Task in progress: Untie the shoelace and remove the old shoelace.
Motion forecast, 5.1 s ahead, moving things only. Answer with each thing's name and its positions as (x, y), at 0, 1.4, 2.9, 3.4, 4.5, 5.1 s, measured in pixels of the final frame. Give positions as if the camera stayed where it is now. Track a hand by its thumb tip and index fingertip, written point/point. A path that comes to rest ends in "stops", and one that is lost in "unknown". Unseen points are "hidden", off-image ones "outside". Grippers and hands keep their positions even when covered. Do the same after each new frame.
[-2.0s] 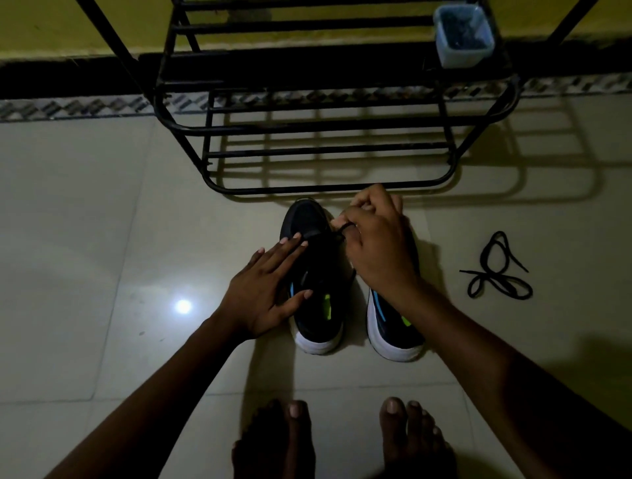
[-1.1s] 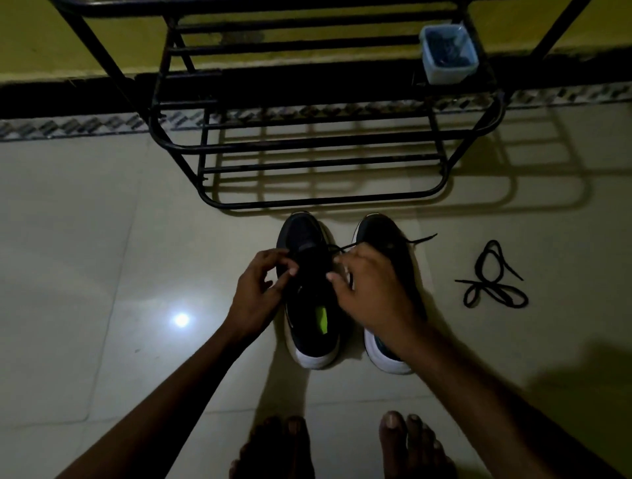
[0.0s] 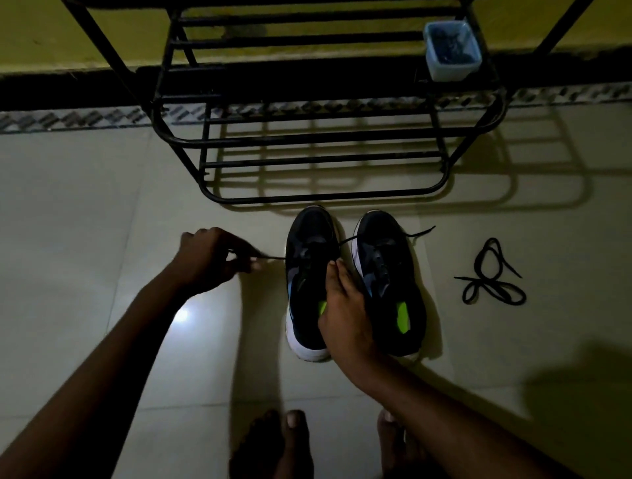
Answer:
black shoelace: (291, 257) (338, 243) (329, 240) (321, 246) (273, 260) (299, 260)
left hand: (255, 266)/(255, 261) (312, 290)/(303, 241) (305, 260)/(306, 253) (300, 245)/(298, 237) (225, 276)/(220, 270) (272, 298)/(269, 249)
right hand: (333, 306)/(337, 260) (348, 239)/(348, 239) (343, 263)/(346, 252) (328, 309)/(338, 261) (324, 306)/(337, 259) (327, 265)/(324, 245)

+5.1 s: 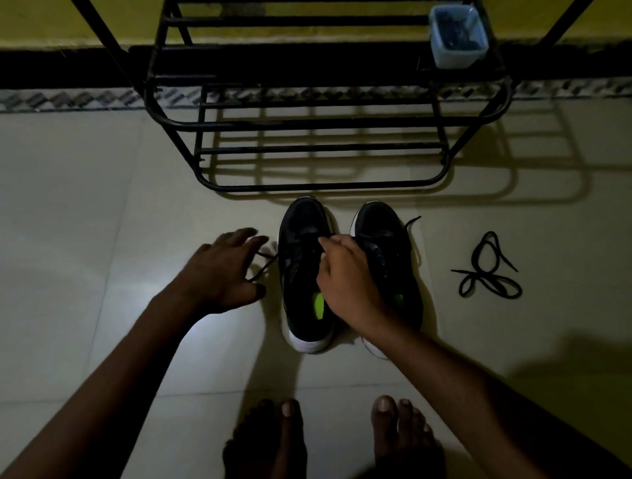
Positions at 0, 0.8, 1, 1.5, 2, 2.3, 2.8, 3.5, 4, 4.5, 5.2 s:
black shoelace: (296, 250) (319, 244) (319, 232) (325, 235) (332, 235) (344, 213) (361, 202) (330, 224) (315, 233) (279, 234) (257, 238)
left hand: (267, 288)/(266, 238) (307, 281)/(303, 234) (310, 283)/(305, 234) (309, 283)/(305, 235) (309, 281)/(305, 235) (309, 281)/(306, 236) (309, 280)/(308, 237) (304, 237)/(302, 236) (283, 235)/(286, 225) (250, 229)/(255, 230) (209, 235)/(201, 223)
right hand: (324, 256)/(322, 236) (316, 254)/(311, 235) (325, 245)/(316, 223) (349, 245)/(342, 219) (327, 240)/(339, 248) (344, 213)/(354, 227) (379, 203)/(386, 203) (319, 297)/(324, 255) (321, 295)/(331, 254) (321, 292)/(337, 247) (318, 295)/(330, 248)

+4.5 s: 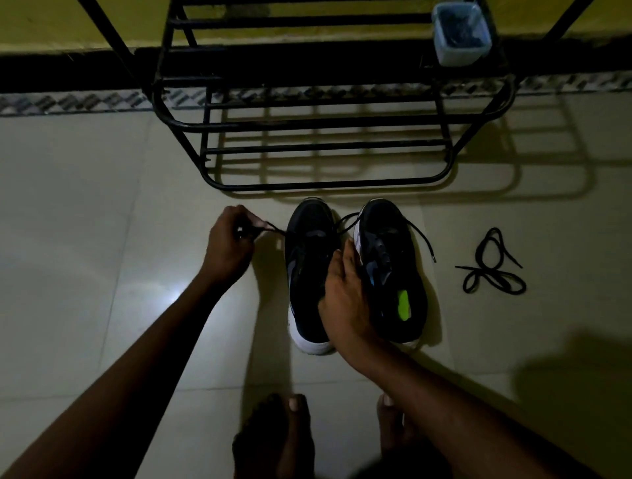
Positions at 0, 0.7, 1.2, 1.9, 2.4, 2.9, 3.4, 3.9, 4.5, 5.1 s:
black shoelace: (284, 232) (263, 236) (277, 266) (319, 235) (319, 235) (340, 224) (362, 186) (357, 216) (325, 221) (288, 238)
left hand: (257, 228)/(261, 228) (216, 234)/(208, 222) (244, 292)/(246, 283) (308, 281)/(307, 240) (311, 278)/(305, 236) (312, 279)/(306, 236) (313, 278)/(307, 236) (303, 255)/(298, 245) (283, 214)/(289, 218) (266, 238)/(282, 232)
right hand: (327, 289)/(341, 245) (324, 292)/(335, 246) (327, 287)/(334, 242) (326, 242)/(320, 232) (328, 245)/(319, 230) (338, 228)/(348, 225) (374, 181)/(377, 194) (383, 206)/(386, 199) (336, 277)/(340, 240) (338, 280)/(347, 238)

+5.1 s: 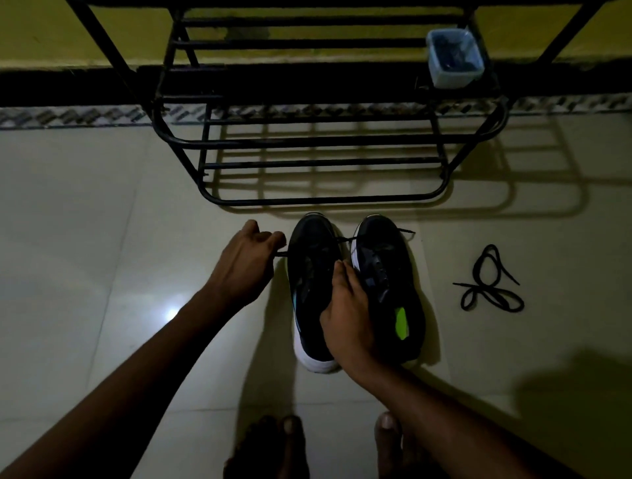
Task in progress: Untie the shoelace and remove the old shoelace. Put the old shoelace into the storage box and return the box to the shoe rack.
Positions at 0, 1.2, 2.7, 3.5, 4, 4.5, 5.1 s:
black shoelace: (284, 254) (278, 231) (471, 263) stops
small white plastic box: (454, 66) (454, 66) (454, 66) (455, 61) (425, 94) (298, 255) (297, 278)
blue-rimmed box lid: (455, 52) (455, 52) (455, 52) (456, 52) (427, 86) (299, 251) (299, 276)
bundle of black shoelaces: hidden hidden hidden hidden (432, 85) (297, 254) (296, 279)
left hand: (262, 254)/(278, 247) (294, 242)/(277, 255) (482, 232)/(487, 230) (447, 39)/(436, 75) (399, 77)/(397, 93) (265, 222)/(306, 232) (277, 236)/(293, 247)
right hand: (334, 296)/(344, 254) (330, 297)/(344, 253) (523, 290)/(517, 279) (491, 42)/(491, 72) (463, 95)/(452, 119) (320, 263)/(319, 277) (299, 264)/(306, 242)

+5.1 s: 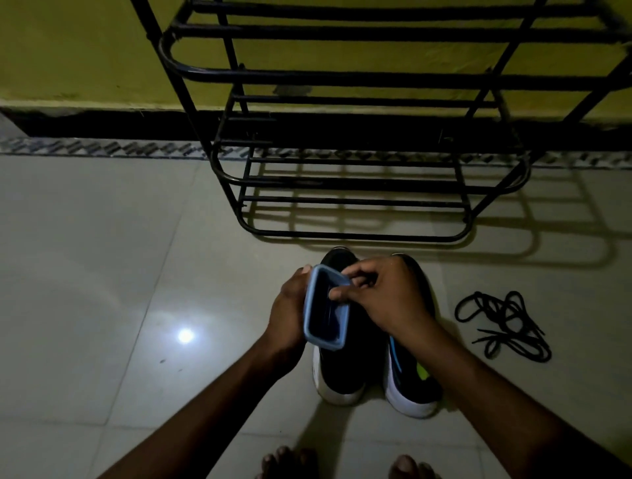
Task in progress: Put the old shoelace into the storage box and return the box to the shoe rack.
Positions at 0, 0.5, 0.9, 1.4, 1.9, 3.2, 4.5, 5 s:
small white plastic box: (325, 309) (317, 317) (303, 320) (209, 293) (214, 305) (213, 308) (217, 319) (248, 299)
blue-rimmed box lid: (327, 307) (320, 316) (306, 318) (266, 311) (275, 342) (267, 356) (252, 311) (250, 294)
bundle of black shoelaces: (325, 310) (279, 302) (245, 296) (207, 289) (211, 303) (278, 269) (282, 278) (282, 278)
left hand: (311, 268)/(325, 279) (322, 282)/(335, 277) (303, 286)/(314, 287) (208, 278)/(213, 273) (203, 291)/(219, 290) (188, 293)/(212, 295) (209, 305)/(221, 311) (224, 279)/(255, 285)
right hand: (328, 296)/(336, 276) (315, 296)/(310, 268) (297, 297)/(296, 274) (278, 307)/(278, 306) (279, 395)/(255, 373) (283, 268)/(279, 259) (270, 314)/(257, 299) (257, 312)/(254, 291)

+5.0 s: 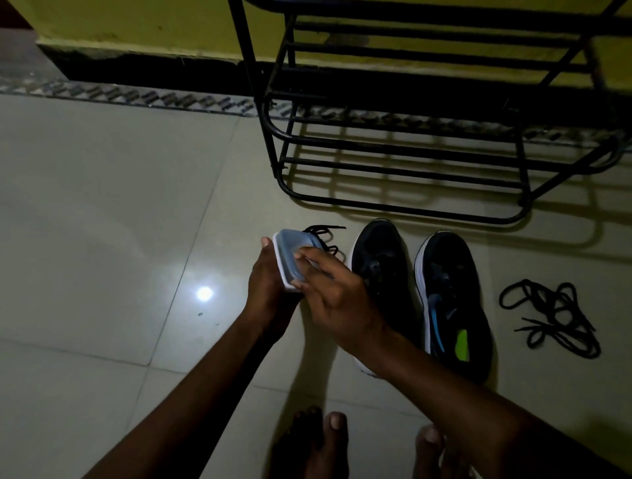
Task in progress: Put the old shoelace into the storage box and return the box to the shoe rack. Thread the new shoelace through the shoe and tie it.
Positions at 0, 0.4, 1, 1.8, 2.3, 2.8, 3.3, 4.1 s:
small white plastic box: (291, 263) (301, 258) (342, 260) (454, 196) (556, 97) stops
blue-rimmed box lid: (299, 257) (306, 253) (342, 258) (456, 192) (561, 90) (564, 87) stops
bundle of black shoelaces: (325, 239) (325, 239) (325, 239) (325, 239) (325, 239) (325, 239) (325, 239) (309, 253)
left hand: (270, 240)/(297, 250) (277, 236)/(301, 246) (314, 226)/(327, 251) (457, 195)/(441, 163) (547, 126)/(537, 73) (563, 106)/(541, 84) (486, 149)/(484, 131) (304, 281)/(310, 261)
right hand: (305, 276)/(301, 254) (308, 273)/(308, 253) (362, 223)/(355, 241) (472, 197)/(480, 192) (587, 111)/(588, 92) (594, 95)/(590, 88) (533, 174)/(539, 160) (339, 245)/(328, 235)

